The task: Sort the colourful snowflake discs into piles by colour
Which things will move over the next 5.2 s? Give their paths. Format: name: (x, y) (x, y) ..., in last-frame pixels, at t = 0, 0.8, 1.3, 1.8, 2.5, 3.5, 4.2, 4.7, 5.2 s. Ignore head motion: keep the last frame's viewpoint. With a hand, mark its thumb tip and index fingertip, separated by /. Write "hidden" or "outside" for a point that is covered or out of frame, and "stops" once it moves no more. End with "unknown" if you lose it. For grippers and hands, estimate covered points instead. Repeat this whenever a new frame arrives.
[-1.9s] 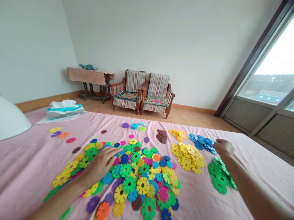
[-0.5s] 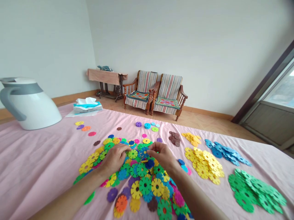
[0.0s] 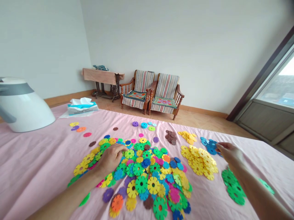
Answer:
green snowflake disc: hidden hidden hidden (148, 163) (168, 170) (256, 183) hidden hidden hidden
left hand: (120, 151)/(128, 152) (121, 152)/(129, 152) (121, 151)/(128, 152) (122, 151)/(129, 153) (127, 153)/(133, 154) (143, 179)/(148, 175) (140, 179)/(147, 177) (133, 163)/(136, 158) (117, 151)/(117, 146)

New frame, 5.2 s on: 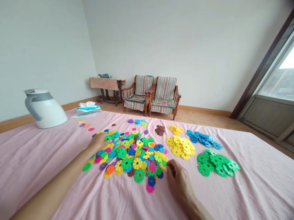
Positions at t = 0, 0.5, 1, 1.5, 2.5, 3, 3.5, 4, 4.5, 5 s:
green snowflake disc: hidden (136, 143) (172, 161) (213, 152) hidden hidden hidden hidden hidden hidden
green snowflake disc: hidden hidden hidden hidden (133, 138) (140, 145) (169, 166) (227, 159) hidden hidden
left hand: (112, 141)/(113, 137) (137, 145)/(140, 142) (173, 161)/(172, 162) (157, 144)/(157, 144) (133, 140)/(134, 135) (143, 144)/(143, 146) (169, 168)/(172, 163) (162, 158)/(165, 161) (160, 160)/(163, 159) (150, 152)/(149, 156)
right hand: (168, 167)/(166, 169) (170, 170)/(167, 171) (175, 168)/(173, 166) (213, 154)/(213, 152) (182, 163)/(178, 161) (181, 163)/(177, 162) (173, 164)/(172, 166) (226, 156)/(226, 156) (202, 154)/(201, 154) (190, 157)/(188, 158)

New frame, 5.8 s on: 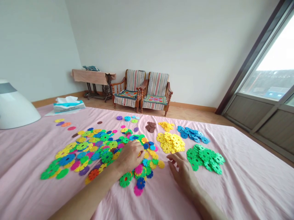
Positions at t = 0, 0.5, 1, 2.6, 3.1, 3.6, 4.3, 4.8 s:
small yellow snowflake disc: (161, 164) (163, 165) (172, 127) hidden hidden hidden hidden hidden
small yellow snowflake disc: hidden hidden (155, 156) (163, 136) hidden hidden hidden hidden
small yellow snowflake disc: hidden hidden hidden (154, 156) (154, 156) (154, 156) (155, 155) (169, 124)
left hand: (143, 151)/(142, 157) (141, 147)/(141, 152) (140, 147)/(140, 153) (140, 148)/(140, 153) (140, 148)/(140, 153) (140, 148)/(141, 153) (140, 147)/(140, 153) (138, 144)/(139, 148)
right hand: (170, 162)/(166, 159) (164, 167)/(162, 165) (173, 127)/(174, 128) (163, 136)/(162, 139) unknown

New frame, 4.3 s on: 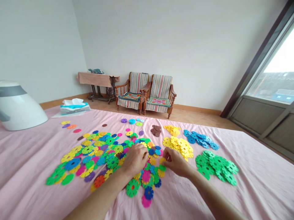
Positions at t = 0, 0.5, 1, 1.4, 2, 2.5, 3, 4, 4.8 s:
small yellow snowflake disc: (163, 161) (175, 128) hidden hidden hidden hidden hidden hidden hidden
small yellow snowflake disc: hidden hidden hidden hidden hidden hidden (157, 157) (177, 128) hidden
right hand: (166, 162)/(165, 159) (176, 122)/(177, 121) unknown

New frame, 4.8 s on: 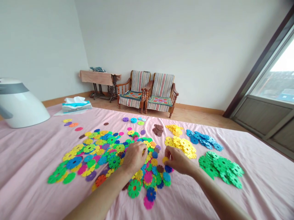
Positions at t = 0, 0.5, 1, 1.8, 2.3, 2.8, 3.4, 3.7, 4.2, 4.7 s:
small yellow snowflake disc: (165, 159) (180, 127) (178, 128) hidden hidden hidden hidden hidden hidden hidden
small yellow snowflake disc: (154, 162) (154, 162) (154, 162) (154, 163) (180, 128) (179, 129) hidden hidden hidden hidden
right hand: (169, 162)/(167, 159) (179, 123)/(180, 123) (178, 124)/(179, 125) (156, 166)/(158, 163) (176, 123)/(178, 121) (178, 121)/(180, 120) (153, 158)/(150, 154) (153, 157)/(153, 160) (159, 155)/(158, 159) (156, 161)/(155, 160)

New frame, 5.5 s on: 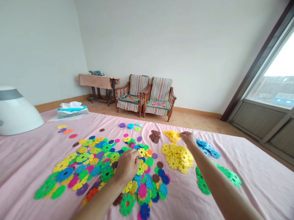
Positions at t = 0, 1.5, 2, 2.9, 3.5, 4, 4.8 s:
small yellow snowflake disc: hidden hidden hidden (139, 161) (166, 137) (177, 135) hidden
left hand: (135, 158)/(141, 159) (132, 156)/(139, 156) (132, 156)/(138, 156) (128, 154)/(137, 153) (129, 153)/(136, 154) (129, 153)/(136, 155) (124, 149)/(130, 150)
right hand: (180, 132)/(181, 132) (151, 160)/(149, 164) unknown

